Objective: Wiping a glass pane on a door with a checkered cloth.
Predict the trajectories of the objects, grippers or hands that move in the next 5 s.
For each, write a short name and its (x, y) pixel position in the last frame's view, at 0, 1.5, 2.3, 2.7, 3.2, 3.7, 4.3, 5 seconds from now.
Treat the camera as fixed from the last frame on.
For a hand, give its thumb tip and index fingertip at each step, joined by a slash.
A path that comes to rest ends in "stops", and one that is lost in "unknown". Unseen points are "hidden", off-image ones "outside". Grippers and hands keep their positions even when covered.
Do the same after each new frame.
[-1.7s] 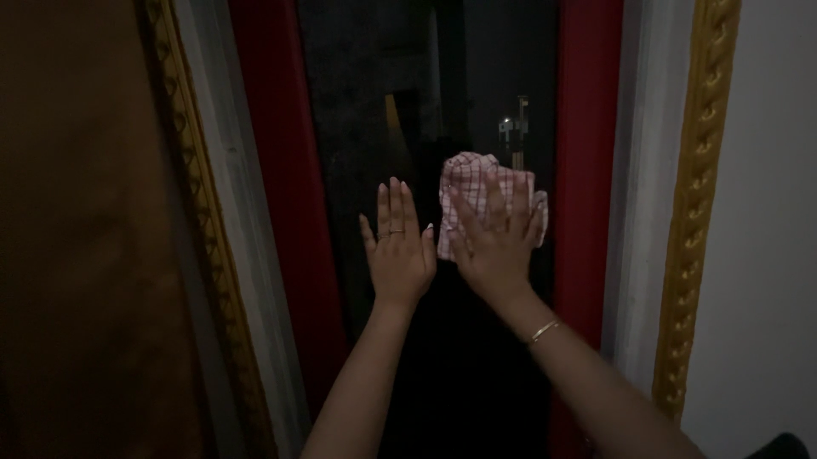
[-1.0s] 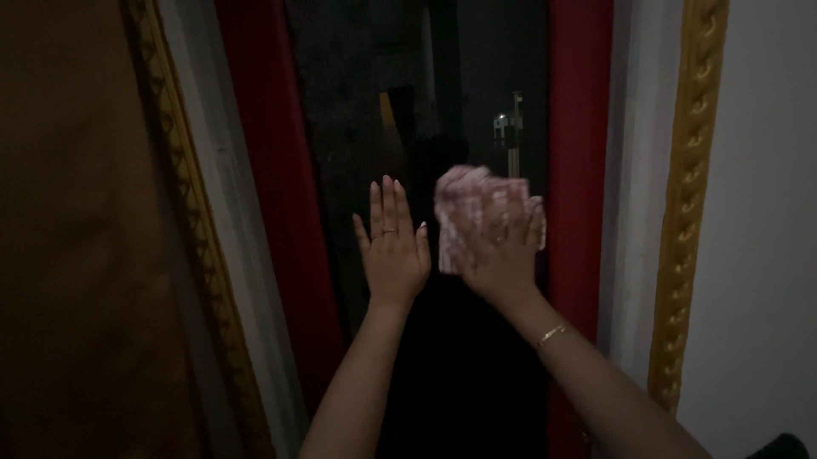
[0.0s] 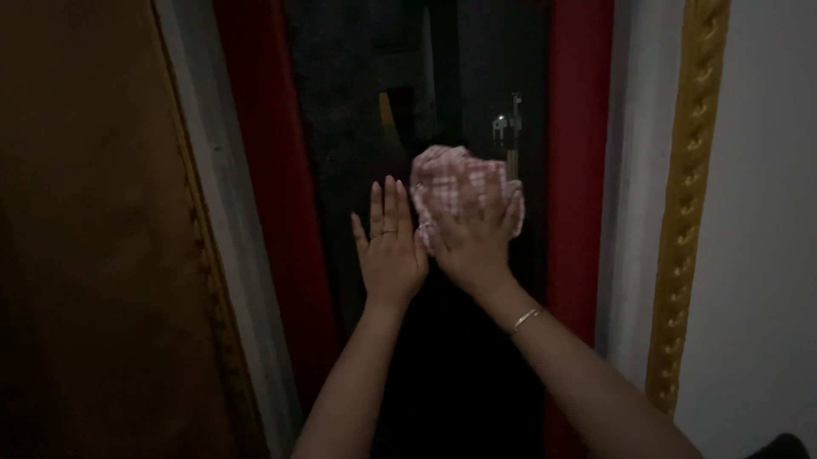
pink and white checkered cloth: (465, 196) (462, 200) (463, 210) (467, 204) (468, 228) (470, 230) (493, 203) (457, 210)
right hand: (426, 223)/(423, 189) (429, 226)/(419, 195) (432, 238)/(420, 206) (432, 231)/(424, 199) (434, 253)/(425, 221) (439, 259)/(430, 225) (459, 231)/(460, 193) (439, 239)/(423, 203)

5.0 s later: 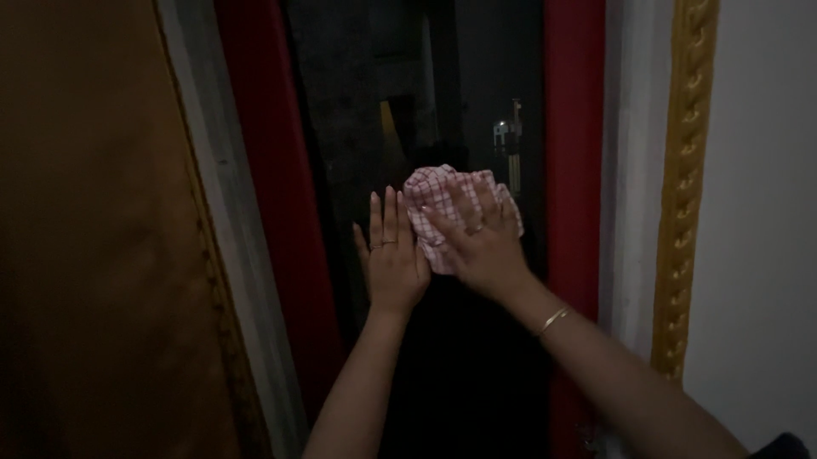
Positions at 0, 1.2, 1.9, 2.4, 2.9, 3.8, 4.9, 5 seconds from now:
pink and white checkered cloth: (460, 217) (412, 213) (398, 202) (415, 205) (411, 207) (418, 211) (422, 212) (398, 208)
left hand: (413, 239)/(398, 195) (455, 251)/(431, 208) (428, 224)/(408, 184) (449, 234)/(432, 194) (444, 235)/(428, 195) (442, 244)/(432, 204) (445, 240)/(441, 206) (424, 230)/(410, 194)
right hand: (442, 245)/(427, 210) (459, 221)/(463, 176) (458, 227)/(465, 185) stops

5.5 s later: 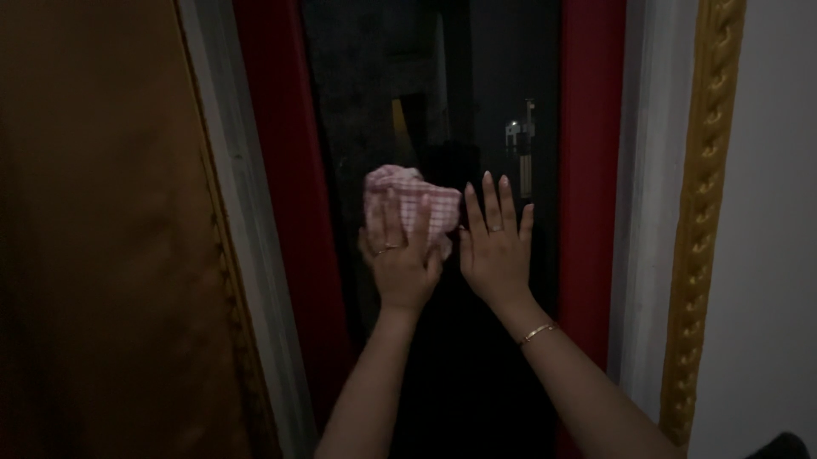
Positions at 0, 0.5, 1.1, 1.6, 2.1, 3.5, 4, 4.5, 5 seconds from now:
pink and white checkered cloth: (410, 212) (430, 216) (392, 214) (419, 215) (431, 196) (416, 223) (433, 204) (385, 204) (452, 214)
left hand: (431, 238)/(425, 201) (452, 243)/(449, 210) (429, 230)/(402, 198) (446, 250)/(433, 212) (461, 230)/(453, 188) (441, 255)/(430, 219) (452, 238)/(452, 201) (423, 230)/(369, 195) (424, 229)/(404, 187)
right hand: (463, 228)/(469, 188) (463, 227)/(470, 186) (464, 227)/(471, 187) (466, 230)/(470, 187) (468, 230)/(473, 190) (469, 231)/(473, 189) (467, 229)/(473, 189) (441, 256)/(448, 221) (435, 262)/(458, 202)

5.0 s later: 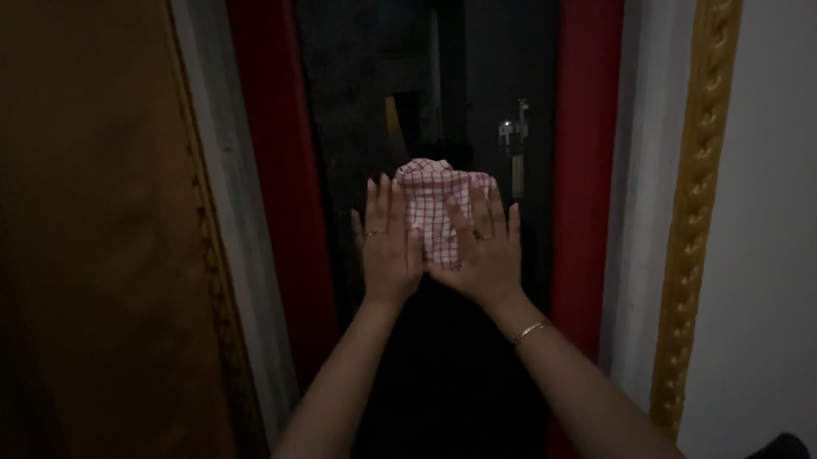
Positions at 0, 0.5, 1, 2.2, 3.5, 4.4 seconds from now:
pink and white checkered cloth: (443, 210) (484, 201) (487, 204) (464, 230) (458, 232) (461, 215)
right hand: (425, 259)/(449, 199) (457, 235)/(494, 184) (447, 230)/(461, 190) (431, 255)/(425, 219) (430, 253)/(422, 218) (434, 237)/(429, 203)

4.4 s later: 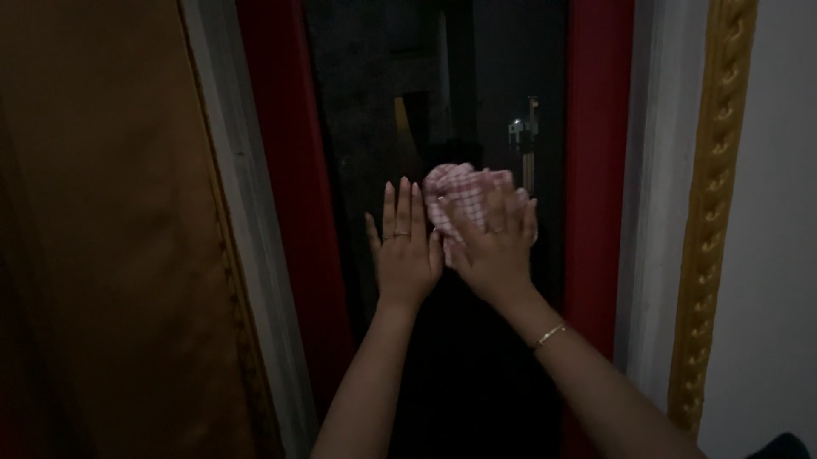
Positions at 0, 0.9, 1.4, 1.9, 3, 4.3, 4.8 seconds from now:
pink and white checkered cloth: (477, 213) (507, 231) (478, 236) (412, 207) (396, 204) (418, 210) (404, 211)
left hand: (435, 229)/(414, 186) (434, 227)/(416, 186) (427, 232)/(415, 189) (454, 239)/(431, 203) (432, 226)/(412, 193) (449, 248)/(437, 212) (448, 240)/(419, 203)
right hand: (450, 236)/(445, 201) (480, 253)/(480, 216) (452, 265)/(443, 230) (429, 229)/(435, 180) (465, 221)/(477, 179) stops

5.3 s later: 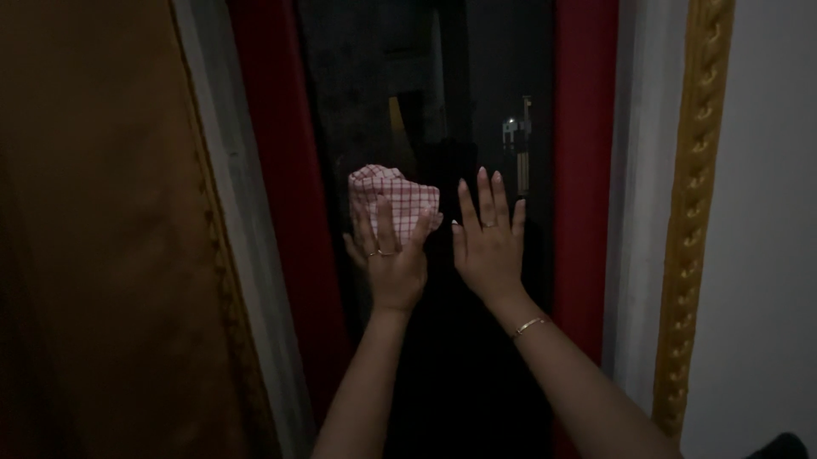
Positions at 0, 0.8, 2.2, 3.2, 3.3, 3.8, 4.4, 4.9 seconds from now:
pink and white checkered cloth: (393, 210) (398, 212) (412, 214) (392, 244) (408, 253) (421, 212) (386, 208) (415, 248)
left hand: (414, 233)/(427, 210) (430, 239)/(424, 209) (441, 245)/(446, 219) (426, 268)/(420, 236) (437, 289)/(433, 257) (448, 251)/(453, 211) (421, 241)/(411, 207) (454, 286)/(448, 252)

